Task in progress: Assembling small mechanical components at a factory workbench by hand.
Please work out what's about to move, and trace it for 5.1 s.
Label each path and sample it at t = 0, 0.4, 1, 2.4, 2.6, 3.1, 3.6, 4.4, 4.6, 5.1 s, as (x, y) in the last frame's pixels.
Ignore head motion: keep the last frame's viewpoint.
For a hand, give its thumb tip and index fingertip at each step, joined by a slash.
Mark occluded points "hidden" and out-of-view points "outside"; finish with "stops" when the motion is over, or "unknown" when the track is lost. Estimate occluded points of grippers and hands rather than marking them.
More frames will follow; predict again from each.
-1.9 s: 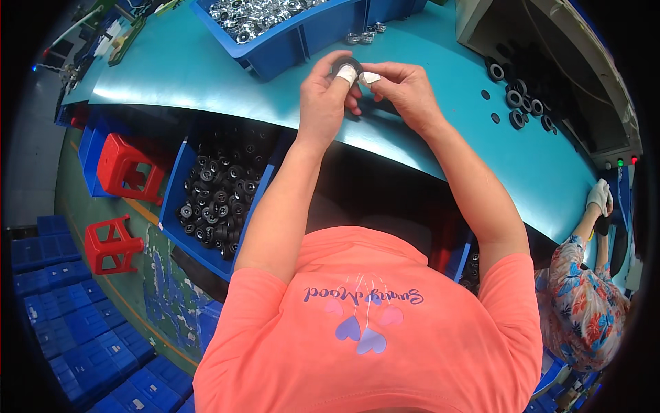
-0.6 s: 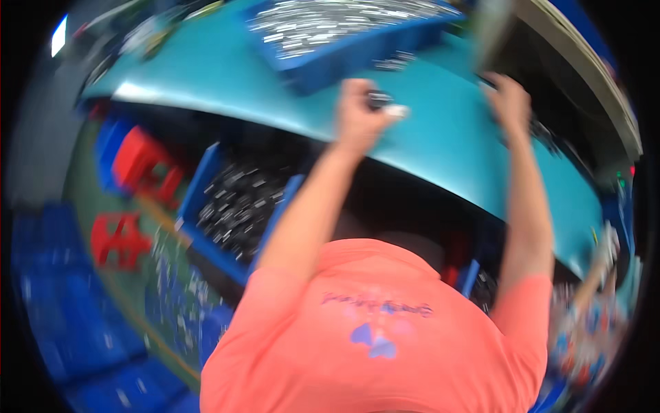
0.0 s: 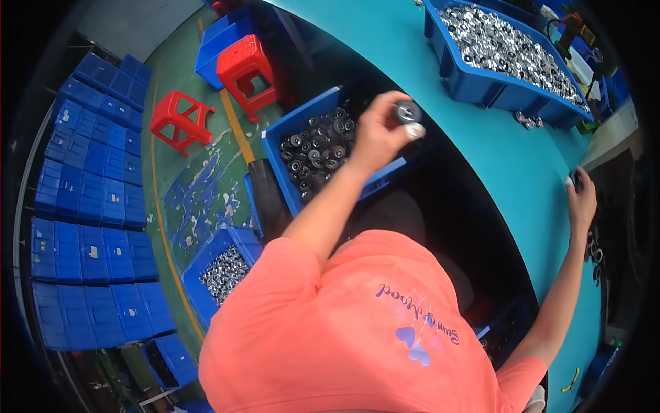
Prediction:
black toy wheel with chrome hub: (407, 113) (369, 115) hidden hidden hidden hidden hidden hidden hidden hidden
black rubber tire: (577, 183) (531, 151) (533, 148) (535, 141) (538, 142) (535, 140) (537, 143) stops
chrome wheel hub: (539, 123) (539, 123) (539, 123) (535, 145) (535, 147) (531, 145) (531, 144) (523, 147) (523, 148) (514, 142)
left hand: (419, 131)/(409, 100) (383, 130)/(370, 99) (455, 133)/(462, 121) (504, 119)/(518, 128) (502, 115)/(514, 126) (498, 112)/(513, 131) (501, 114)/(513, 129) (512, 132)/(520, 131) (515, 137)/(522, 135) (514, 140)/(519, 134)
right hand: (573, 182)/(580, 169) (528, 156)/(534, 137) (515, 157)/(534, 131) (534, 153)/(534, 136) (535, 152)/(534, 139) (531, 151)/(531, 139) (528, 154)/(533, 137) (518, 156)/(525, 143) (518, 156)/(526, 145) (514, 160)/(513, 141)

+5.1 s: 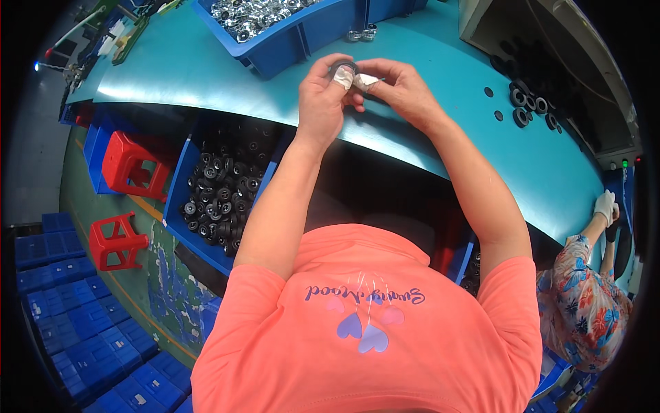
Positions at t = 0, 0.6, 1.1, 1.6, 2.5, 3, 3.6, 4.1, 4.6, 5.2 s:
black rubber tire: (344, 71) (346, 67) (350, 66) (362, 72) (351, 73) (354, 69) (357, 70) (361, 75) stops
chrome wheel hub: (348, 72) (347, 68) (350, 66) (364, 70) (352, 73) (354, 68) (358, 69) (362, 75) stops
left hand: (347, 70)/(351, 59) (351, 65)/(357, 57) (359, 73)/(356, 49) (372, 87)/(366, 54) (354, 71)/(361, 59) (371, 86)/(361, 56) (372, 83)/(364, 56) (359, 76)/(369, 63) (347, 67)/(362, 63) (361, 74)/(368, 62)
right hand: (363, 89)/(351, 70) (365, 82)/(357, 66) (370, 80)/(361, 64) (371, 75)/(365, 66) (368, 77)/(359, 67) (376, 69)/(362, 65) (377, 69)/(364, 64) (375, 80)/(362, 71) (369, 82)/(357, 70) (371, 76)/(360, 58)

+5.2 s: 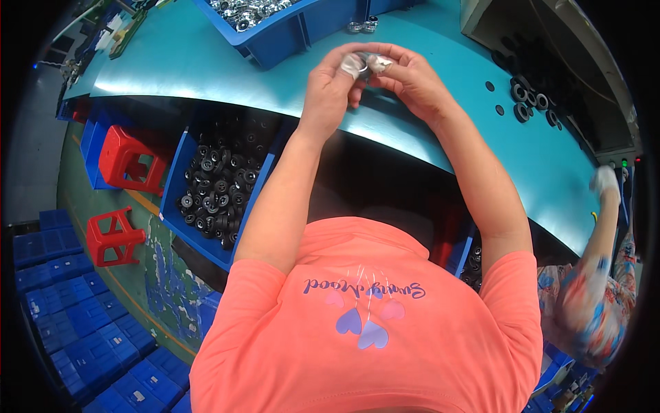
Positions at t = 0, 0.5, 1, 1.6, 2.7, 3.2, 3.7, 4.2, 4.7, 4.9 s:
black rubber tire: (521, 112) (521, 112) (521, 112) (521, 112) (525, 113) (380, 68) (345, 60) (352, 62) (366, 72) (367, 73)
left hand: (362, 63)/(369, 52) (383, 82)/(375, 52) (386, 86)/(377, 52) (379, 83)/(370, 48) (191, 164)/(174, 158) (359, 61)/(380, 51) (325, 50)/(358, 43) (340, 56)/(362, 44) (384, 92)/(372, 57) (384, 93)/(373, 62)
right hand: (372, 66)/(361, 48) (380, 69)/(367, 45) (376, 70)/(363, 50) (385, 58)/(371, 47) (510, 112)/(523, 103) (385, 88)/(384, 40) (377, 34)/(381, 15) (371, 36)/(379, 21) (351, 49)/(364, 33) (352, 50)/(363, 35)

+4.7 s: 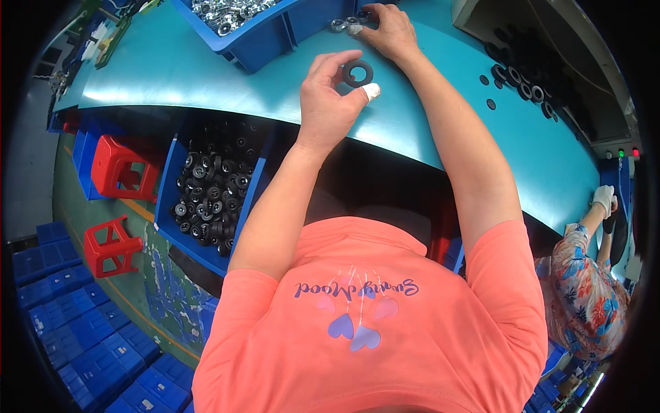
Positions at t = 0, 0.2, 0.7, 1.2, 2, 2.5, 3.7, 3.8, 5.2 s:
black rubber tire: (357, 73) (357, 74) (357, 74) (345, 76) (350, 71) (354, 69) (333, 61) (335, 61) (341, 64)
chrome wheel hub: (364, 17) (360, 21) (363, 38) (366, 61) (367, 66) (369, 63) (368, 53) (369, 53) (363, 50)
left hand: (376, 91)/(362, 55) (376, 93)/(363, 60) (379, 87)/(361, 61) (373, 87)/(350, 58) (364, 79)/(349, 48) (362, 79)/(347, 46) (309, 57)/(330, 43) (309, 57)/(330, 43) (325, 61)/(341, 44)
right hand: (339, 47)/(352, 29) (341, 47)/(352, 31) (371, 24)/(377, 15) (376, 69)/(363, 51) (372, 75)/(360, 58) (372, 70)/(363, 54) (372, 64)/(362, 43) (371, 65)/(362, 43) (364, 62)/(362, 38)

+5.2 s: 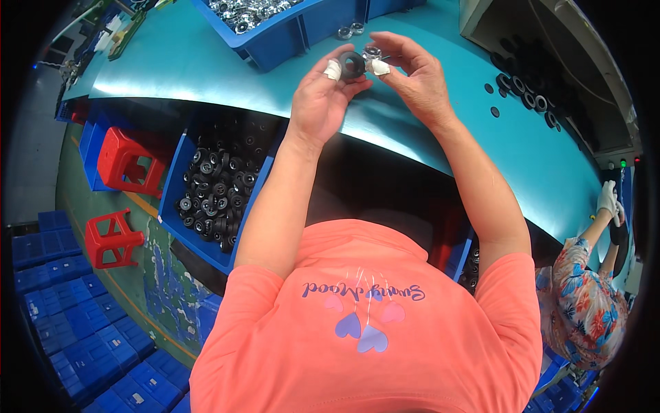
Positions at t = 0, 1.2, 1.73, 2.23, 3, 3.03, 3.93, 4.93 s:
chrome wheel hub: (371, 55) (352, 72) (355, 76) (356, 71) (351, 70) (351, 69) (363, 71) (359, 76)
left hand: (335, 64)/(352, 49) (357, 74)/(360, 54) (360, 73)/(364, 59) (360, 67)/(367, 57) (355, 67)/(361, 54) (354, 68)/(360, 53) (362, 75)/(362, 52) (356, 78)/(355, 59)
right hand: (373, 67)/(371, 44) (366, 78)/(359, 62) (374, 83)/(361, 68) (376, 79)/(363, 62) (375, 80)/(362, 62) (375, 80)/(362, 62) (375, 81)/(363, 61) (372, 77)/(359, 64)

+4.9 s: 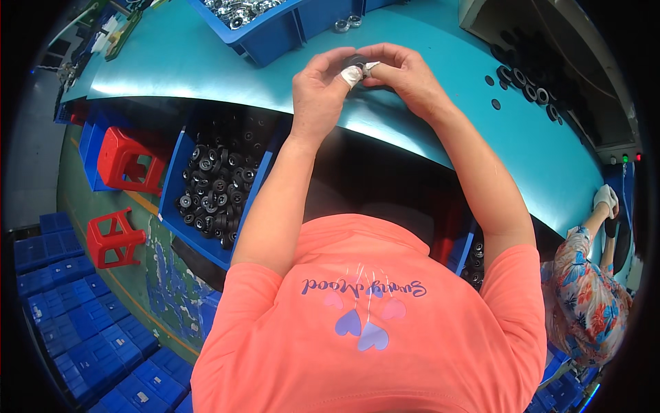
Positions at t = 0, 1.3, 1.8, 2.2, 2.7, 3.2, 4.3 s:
black rubber tire: (357, 68) (360, 63) (349, 57) (355, 56) (355, 58) (357, 61) hidden
left hand: (355, 70)/(353, 51) (371, 81)/(361, 53) (326, 46)/(359, 59) (336, 54)/(349, 50) (366, 71)/(358, 44) (367, 80)/(360, 46) (277, 114)/(275, 92)
right hand: (370, 69)/(358, 57) (379, 57)/(363, 52) (371, 69)/(357, 49) (374, 64)/(362, 57) (373, 64)/(359, 56) (377, 63)/(363, 59) (503, 63)/(507, 52)

